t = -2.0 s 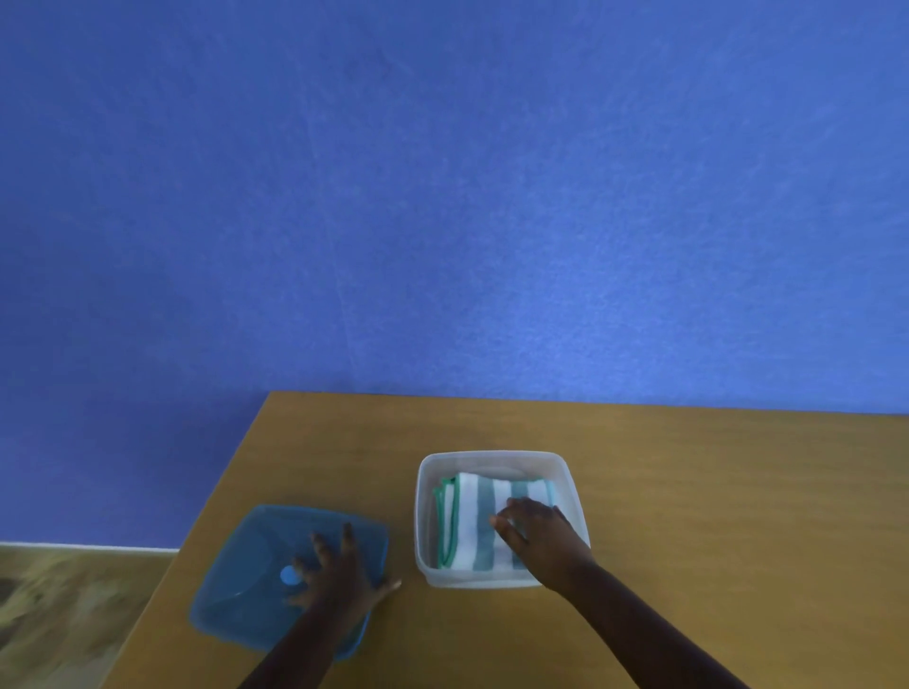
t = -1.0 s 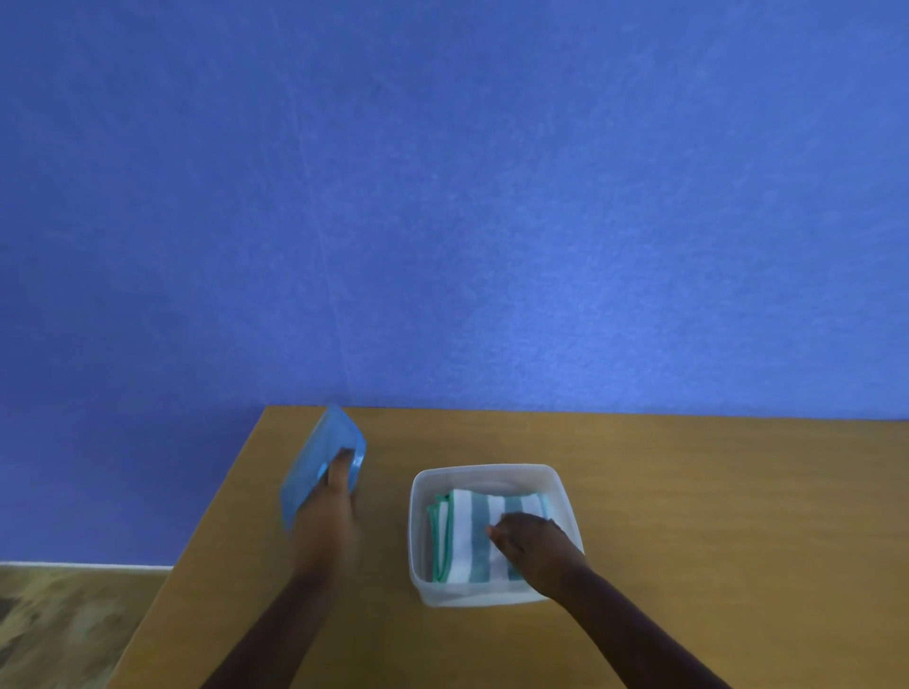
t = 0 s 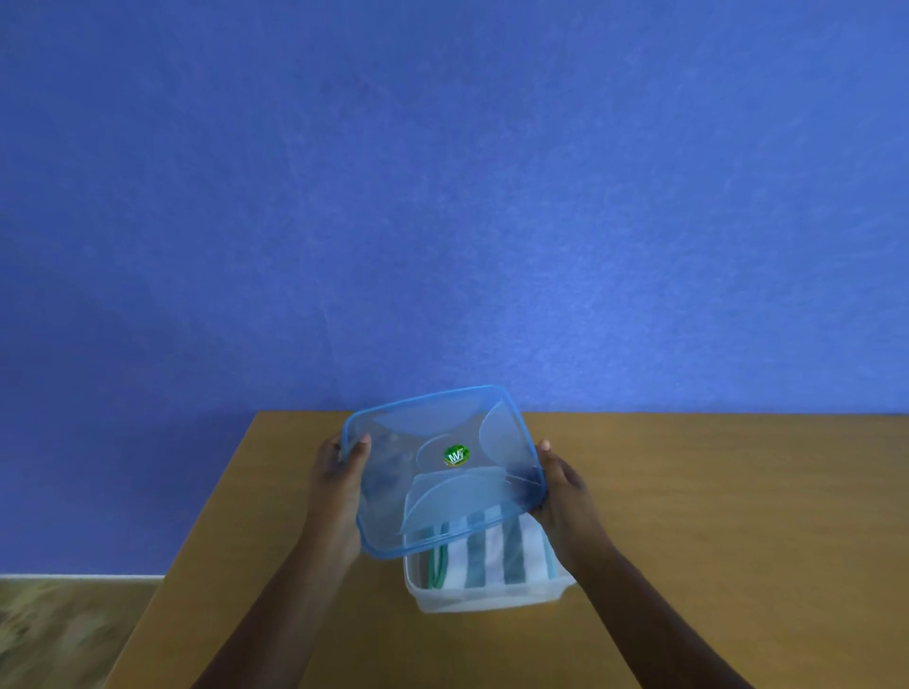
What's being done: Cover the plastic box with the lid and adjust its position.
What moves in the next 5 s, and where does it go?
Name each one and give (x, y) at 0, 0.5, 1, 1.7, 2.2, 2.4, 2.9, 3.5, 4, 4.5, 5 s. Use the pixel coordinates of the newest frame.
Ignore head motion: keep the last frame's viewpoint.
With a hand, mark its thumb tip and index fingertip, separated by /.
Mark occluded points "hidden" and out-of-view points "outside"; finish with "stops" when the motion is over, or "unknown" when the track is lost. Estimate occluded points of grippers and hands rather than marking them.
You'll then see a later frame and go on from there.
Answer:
blue plastic lid: (443, 469) (495, 478) (509, 491) (492, 550) (482, 542) stops
clear plastic box: (486, 544) (486, 544) (455, 532) (476, 558) stops
folded green and white striped towel: (487, 547) (487, 547) (458, 537) (475, 566) stops
left hand: (368, 435)/(378, 431) (406, 496)/(384, 500) (427, 554)/(410, 549) (389, 587)/(385, 584) (428, 540)/(419, 512) (431, 545)/(418, 514) (430, 538)/(424, 514) (438, 540)/(431, 514) (427, 539)/(426, 511) (428, 535)/(428, 512) (415, 535)/(413, 522)
right hand: (538, 443)/(513, 449) (565, 470)/(562, 477) (581, 468)/(565, 462) (537, 460)/(531, 472) (515, 458)/(536, 447) (534, 452)/(534, 468) (501, 471)/(501, 458) (499, 467)/(506, 462) (500, 474)/(504, 462) (497, 471)/(502, 460) (523, 488)/(544, 490)

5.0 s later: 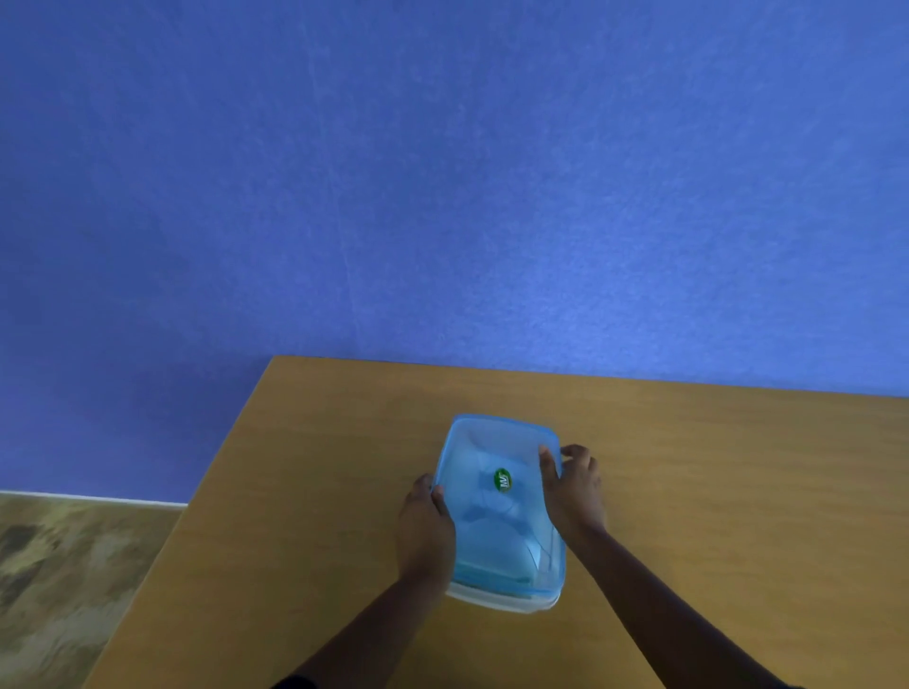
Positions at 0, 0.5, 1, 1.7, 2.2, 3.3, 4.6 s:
blue plastic lid: (500, 503) (500, 499) (496, 483) (493, 489) stops
clear plastic box: (497, 520) (500, 516) (495, 501) stops
folded green and white striped towel: (494, 524) (497, 520) (494, 506) stops
left hand: (432, 487)/(430, 474) (433, 489)/(436, 474) (436, 482)/(432, 468) (439, 502)/(435, 471) (454, 455)/(432, 423) (431, 439)/(431, 409) (441, 422)/(438, 409)
right hand: (544, 449)/(563, 452) (535, 491)/(561, 482) (531, 474)/(549, 470) (532, 494)/(551, 476) (530, 440)/(553, 419) (534, 425)/(547, 415) (534, 406)/(540, 414)

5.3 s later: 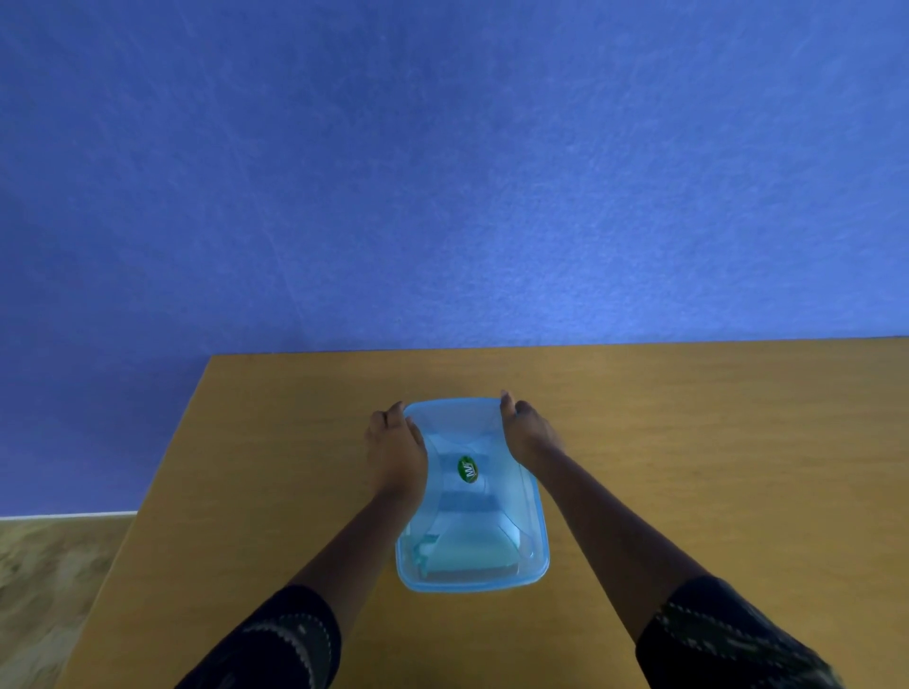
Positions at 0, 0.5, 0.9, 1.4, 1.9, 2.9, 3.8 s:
left hand: (402, 419)/(397, 402) (397, 421)/(391, 414) (403, 446)/(392, 445) (395, 472)/(385, 498) (395, 464)/(386, 490) (392, 461)/(390, 488) (398, 517)/(396, 544)
right hand: (504, 391)/(509, 413) (518, 449)/(527, 479) (518, 444)/(525, 476) (507, 466)/(524, 495) (513, 467)/(522, 498) (514, 459)/(520, 490) (523, 460)/(523, 490)

